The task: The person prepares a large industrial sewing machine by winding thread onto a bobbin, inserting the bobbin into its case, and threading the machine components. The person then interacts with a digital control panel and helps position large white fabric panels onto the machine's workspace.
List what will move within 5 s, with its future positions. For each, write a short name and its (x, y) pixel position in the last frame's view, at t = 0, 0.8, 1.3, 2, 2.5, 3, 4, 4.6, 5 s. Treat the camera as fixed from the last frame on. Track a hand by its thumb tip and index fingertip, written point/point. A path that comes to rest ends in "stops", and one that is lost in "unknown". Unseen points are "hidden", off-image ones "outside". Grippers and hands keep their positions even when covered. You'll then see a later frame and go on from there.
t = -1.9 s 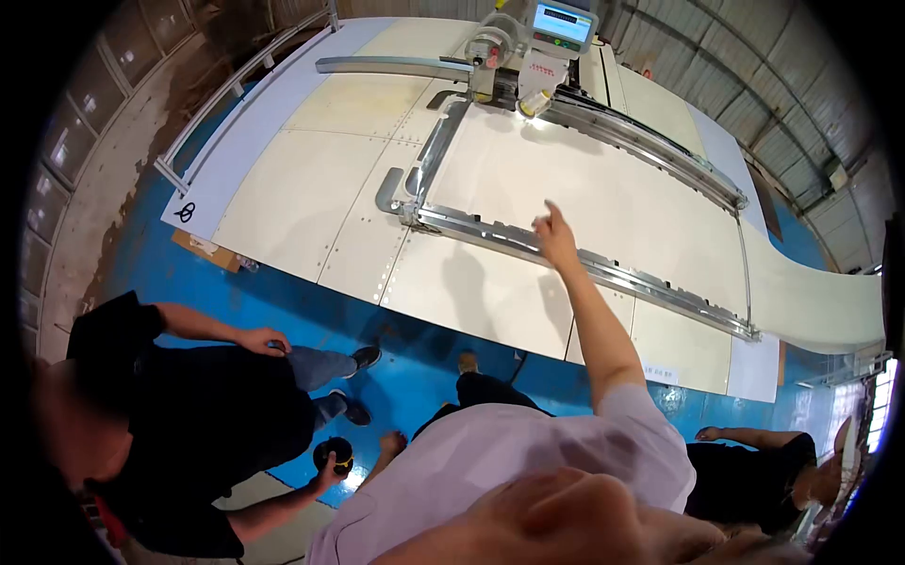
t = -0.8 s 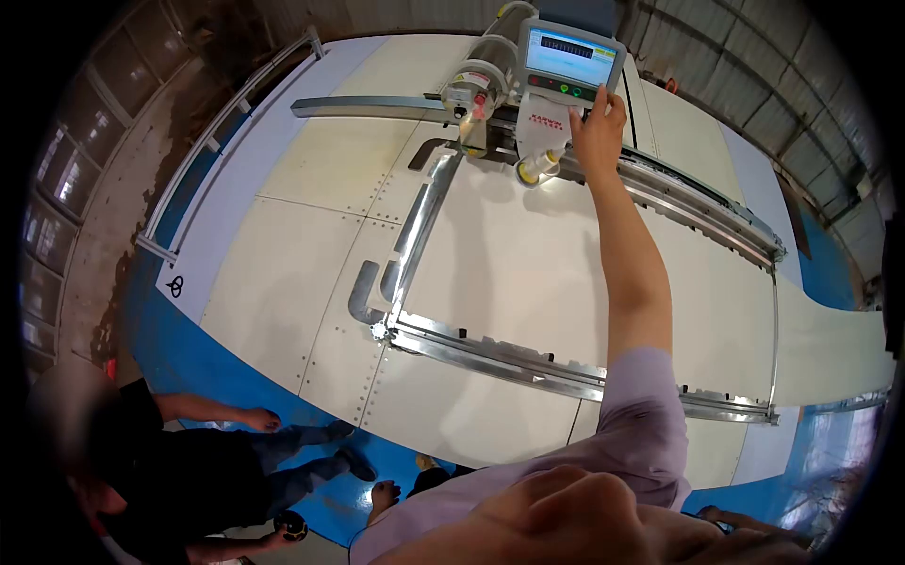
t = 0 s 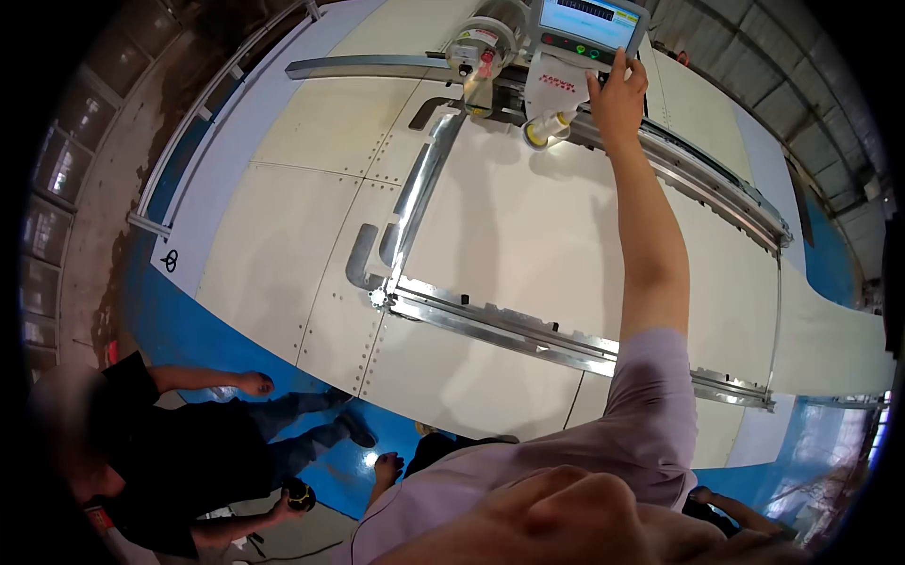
right hand: (589, 71)/(620, 48) (585, 75)/(619, 46) (508, 273)/(505, 262) (470, 373)/(480, 373) (465, 439)/(471, 438) (467, 400)/(475, 398) (589, 74)/(626, 61) (570, 85)/(616, 62) (575, 83)/(612, 58)

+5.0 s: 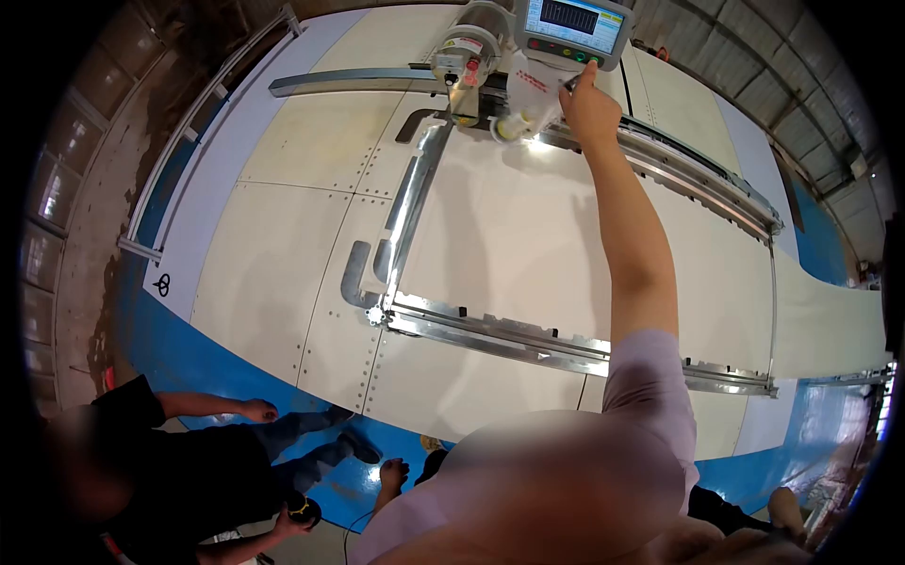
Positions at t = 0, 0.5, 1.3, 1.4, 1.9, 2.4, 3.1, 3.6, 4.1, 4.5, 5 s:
left hand: (398, 452)/(401, 453) (403, 449)/(405, 448) (382, 469)/(380, 468) (382, 474)/(380, 473) (378, 494)/(378, 494) (410, 524)/(410, 524) (448, 547)/(448, 546) outside (527, 557)/(527, 557) (558, 549)/(555, 548) outside/(476, 563)
right hand: (563, 88)/(598, 60) (463, 420)/(474, 414) (480, 466)/(484, 469) (473, 480)/(479, 479) (479, 519)/(486, 520) (501, 534)/(507, 534) (551, 540)/(547, 543) (572, 557)/(569, 558) (650, 491)/(648, 491) (667, 483)/(671, 482) (665, 482)/(673, 480)

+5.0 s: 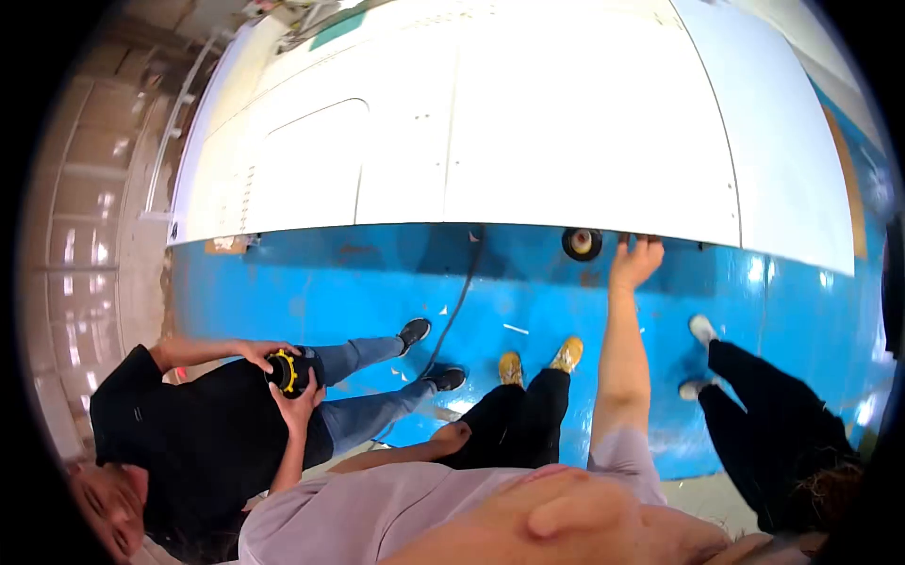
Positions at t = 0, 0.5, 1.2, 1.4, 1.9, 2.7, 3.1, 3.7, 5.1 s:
white thread strand: hidden hidden hidden (645, 239) (663, 244) (639, 249) (654, 244) stops
left hand: (273, 390)/(309, 367) (455, 425)/(456, 419) (524, 335)/(511, 315) (519, 314)/(508, 297) (521, 307)/(511, 292) (518, 305)/(509, 291) (518, 305)/(509, 291) (519, 307)/(510, 293) (577, 257)/(589, 254)
right hand: (628, 232)/(640, 222) (626, 243)/(632, 244) (651, 249)/(663, 248) (645, 241)/(650, 244) (667, 244)/(669, 246) (639, 251)/(640, 251) (647, 249)/(649, 249) (645, 250)/(645, 251) (654, 252)/(653, 253)

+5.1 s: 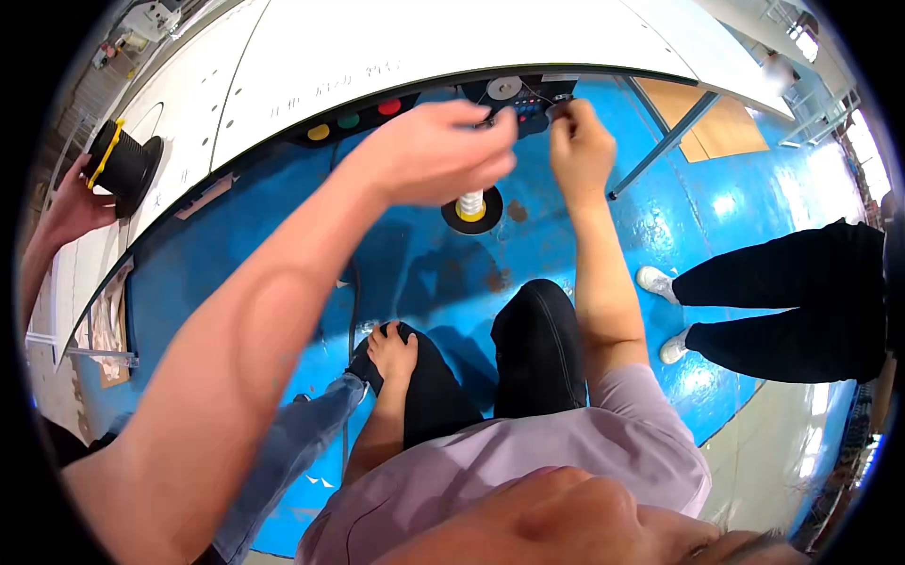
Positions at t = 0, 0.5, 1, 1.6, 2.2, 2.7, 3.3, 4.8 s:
white thread strand: (557, 107) (574, 135) hidden hidden hidden hidden hidden hidden
left hand: (448, 165)/(466, 151) (543, 138)/(554, 136) (562, 135)/(562, 131) (552, 151)/(557, 149) (454, 321)/(442, 307) stops
right hand: (562, 115)/(562, 116) (583, 142)/(579, 148) (560, 188)/(554, 194) (483, 300)/(489, 288) (493, 303)/(494, 293) unknown

